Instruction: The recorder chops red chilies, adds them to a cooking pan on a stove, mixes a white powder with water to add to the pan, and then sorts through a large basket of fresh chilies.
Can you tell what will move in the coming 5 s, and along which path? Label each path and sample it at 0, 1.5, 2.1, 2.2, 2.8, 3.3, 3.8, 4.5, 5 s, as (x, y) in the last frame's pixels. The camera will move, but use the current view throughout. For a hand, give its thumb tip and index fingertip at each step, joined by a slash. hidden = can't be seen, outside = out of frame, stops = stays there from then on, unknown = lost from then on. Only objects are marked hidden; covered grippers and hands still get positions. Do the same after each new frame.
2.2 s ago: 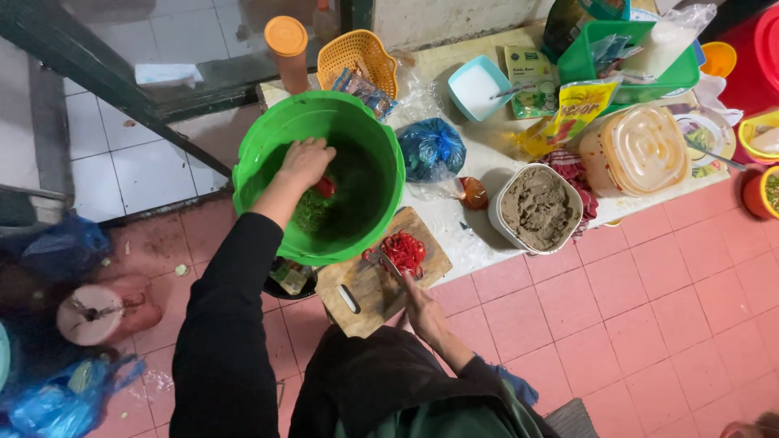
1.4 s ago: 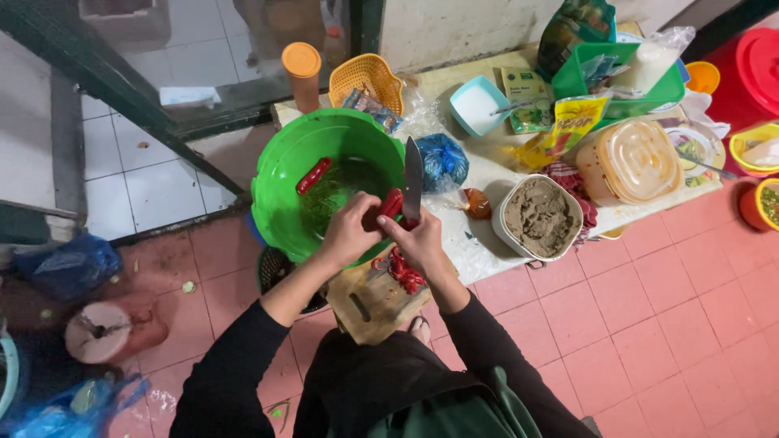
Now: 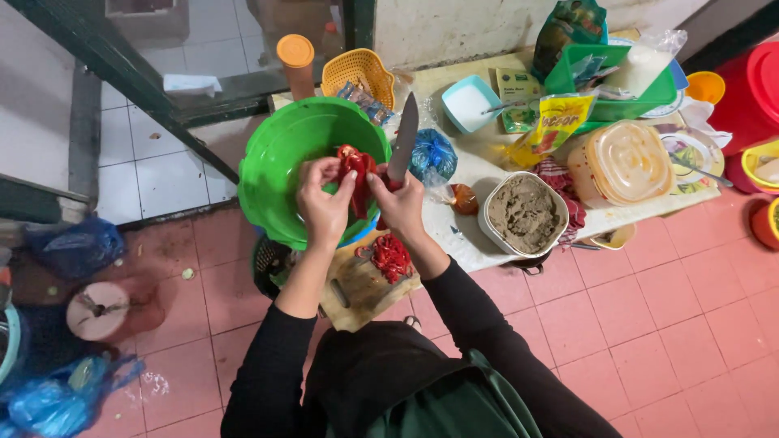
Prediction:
kitchen knife with red handle: (403, 144) (377, 271) (392, 278) (396, 283) (387, 275) (386, 275) (378, 272) (375, 269) (379, 278)
bunch of whole red chilies: (357, 174) (334, 318) (372, 271) (374, 271) (370, 266) (370, 267) (368, 269) stops
left hand: (353, 172)/(342, 163) (339, 316)/(327, 304) (371, 279)/(375, 269) (371, 283)/(376, 272) (372, 271)/(368, 269) (374, 270)/(369, 268) (375, 272)/(370, 271) stops
right hand: (372, 174)/(377, 172) (393, 293)/(392, 267) (414, 312)/(408, 285) (420, 318)/(412, 292) (417, 305)/(397, 278) (417, 306)/(397, 280) (403, 298)/(387, 271) (399, 299)/(385, 271) (406, 308)/(391, 282)

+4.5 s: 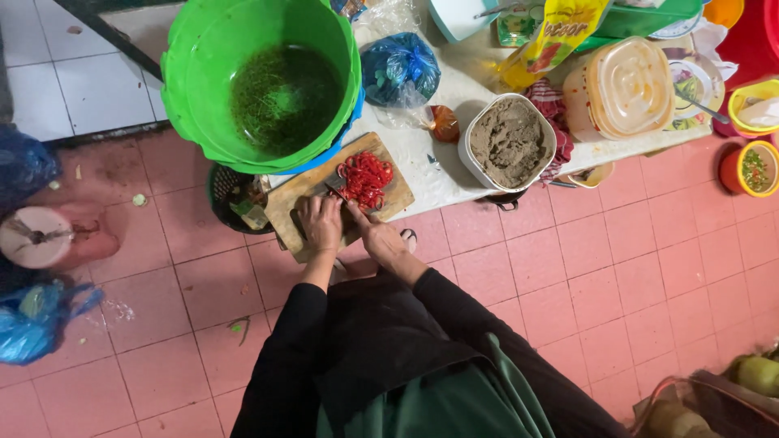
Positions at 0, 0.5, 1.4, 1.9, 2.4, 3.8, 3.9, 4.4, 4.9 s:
kitchen knife with red handle: (342, 197) (347, 207) (345, 206) (341, 206) (345, 211) (341, 214) (336, 211) (340, 215) (344, 222)
bunch of whole red chilies: (331, 195) (331, 199) (332, 200) (330, 202) (329, 199) (326, 204) stops
left hand: (340, 201)/(335, 200) (339, 205)/(335, 202) (337, 204)/(333, 206) (337, 210)/(335, 207) (332, 205)/(329, 205) (330, 209)/(328, 209) stops
right hand: (368, 230)/(354, 200) (376, 239)/(360, 211) (371, 240)/(356, 209) (365, 237)/(348, 207) (373, 246)/(356, 216) (368, 247)/(352, 216) (361, 242)/(344, 210) (367, 251)/(352, 219) (369, 254)/(356, 224)

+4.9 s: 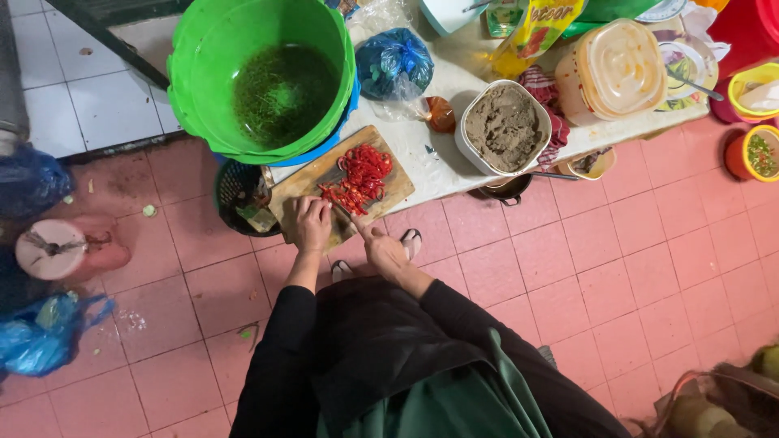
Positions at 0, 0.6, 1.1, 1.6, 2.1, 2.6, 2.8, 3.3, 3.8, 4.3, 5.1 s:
kitchen knife with red handle: (344, 212) (349, 207) (344, 203) (348, 208) (342, 206) (337, 205) (343, 211) (331, 202) (333, 207) (341, 212) (341, 210)
right hand: (370, 243)/(356, 213) (376, 238)/(361, 211) (374, 233)/(354, 203) (374, 238)/(360, 209) (364, 233)/(347, 203) (359, 230)/(341, 200) (369, 244)/(353, 213) (353, 231)/(336, 198) (360, 239)/(342, 208) (359, 253)/(353, 212) (365, 236)/(348, 208)

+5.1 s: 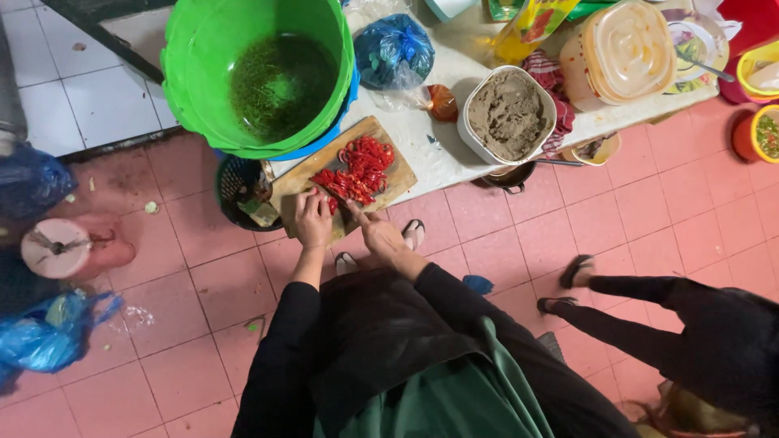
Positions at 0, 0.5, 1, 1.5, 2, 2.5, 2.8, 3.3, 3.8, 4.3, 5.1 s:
kitchen knife with red handle: (343, 202) (354, 210) (350, 208) (353, 211) (347, 208) (347, 212) (355, 217) (351, 215) (345, 213) (355, 213) (346, 213)
left hand: (323, 196)/(322, 194) (339, 208)/(333, 200) (337, 204)/(336, 199) (337, 206)/(337, 202) (336, 211)/(337, 203) (333, 210)/(335, 208) (332, 210)/(332, 213) (326, 215)/(331, 211) (323, 212)/(324, 207) (327, 204)/(324, 196) (328, 203)/(324, 204)
right hand: (368, 228)/(350, 199) (383, 240)/(364, 211) (378, 236)/(358, 208) (383, 238)/(361, 210) (373, 235)/(356, 206) (374, 237)/(354, 212) (388, 246)/(365, 219) (382, 243)/(360, 216) (368, 238)/(356, 211) (379, 237)/(362, 207) (370, 241)/(354, 211)

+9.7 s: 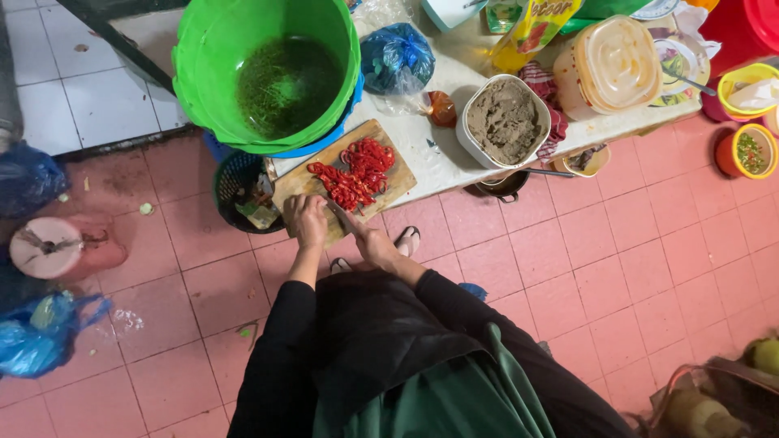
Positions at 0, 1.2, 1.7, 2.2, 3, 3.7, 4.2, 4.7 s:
kitchen knife with red handle: (342, 215) (455, 230) (585, 287) (760, 320) outside outside outside outside
wooden cutting board: (343, 183) (394, 217) (512, 249) (673, 247) outside outside outside outside
pile of sliced red chilies: (357, 173) (408, 203) (534, 245) (692, 258) outside outside outside outside
left hand: (325, 200)/(321, 201) (369, 268)/(367, 258) (479, 270)/(474, 256) (646, 229)/(643, 220) outside outside outside outside
right hand: (359, 237)/(348, 210) (466, 243)/(462, 248) (576, 305)/(588, 297) (759, 315)/(747, 311) outside outside outside outside

